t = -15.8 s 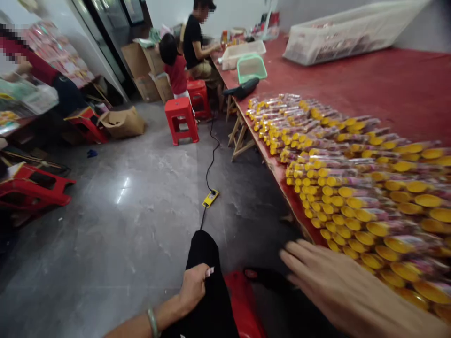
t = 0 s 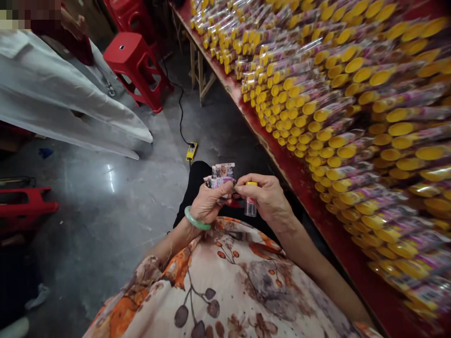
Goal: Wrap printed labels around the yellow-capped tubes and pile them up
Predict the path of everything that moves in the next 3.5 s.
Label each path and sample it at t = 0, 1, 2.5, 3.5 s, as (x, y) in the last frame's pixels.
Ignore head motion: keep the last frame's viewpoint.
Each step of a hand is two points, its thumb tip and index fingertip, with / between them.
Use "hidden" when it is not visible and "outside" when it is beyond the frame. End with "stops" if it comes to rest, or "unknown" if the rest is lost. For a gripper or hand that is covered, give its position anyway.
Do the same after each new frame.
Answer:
bunch of printed labels: (221, 176) (202, 173) (171, 189) (157, 192)
clear yellow-capped tube: (251, 199) (248, 200) (207, 186) (182, 188)
left hand: (235, 182)/(232, 181) (211, 168)/(206, 165) (176, 177)/(176, 179) (165, 179)/(167, 183)
right hand: (237, 189)/(237, 189) (239, 196)/(240, 189) (207, 191)/(207, 186) (189, 193)/(187, 185)

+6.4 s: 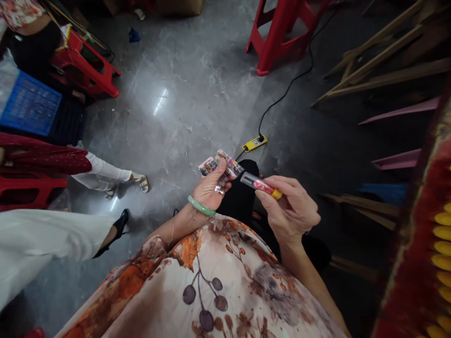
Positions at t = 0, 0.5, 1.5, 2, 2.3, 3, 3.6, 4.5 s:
bunch of printed labels: (218, 166) (216, 166) (228, 168) (232, 170) (228, 160) (237, 171) (248, 172) (364, 227)
clear yellow-capped tube: (261, 185) (253, 184) (264, 208) (257, 201) (288, 190) (278, 204) (301, 219) (401, 299)
left hand: (227, 156)/(226, 164) (227, 158)/(226, 166) (239, 168)/(232, 166) (249, 170)/(242, 173) (245, 160)/(234, 158) (257, 169)/(248, 172) (263, 167)/(252, 173) (410, 263)/(359, 231)
right hand: (258, 190)/(265, 182) (251, 190)/(257, 183) (264, 184)/(258, 179) (254, 181)/(253, 181) (292, 195)/(284, 185) (275, 206)/(287, 205) (290, 221)/(316, 220) (360, 283)/outside

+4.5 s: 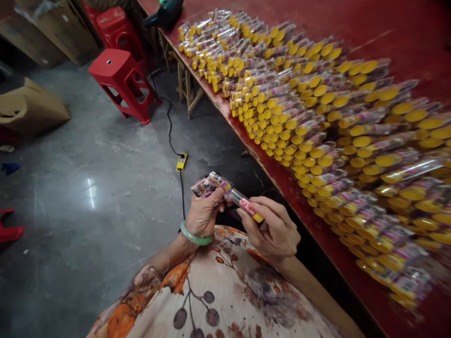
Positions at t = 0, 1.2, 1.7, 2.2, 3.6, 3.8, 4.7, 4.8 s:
bunch of printed labels: (211, 186) hidden hidden outside (387, 257) (386, 257) (388, 250) (384, 247)
clear yellow-capped tube: (245, 205) (273, 177) (332, 227) outside outside outside outside outside
right hand: (241, 211)/(250, 203) (270, 176)/(265, 175) unknown

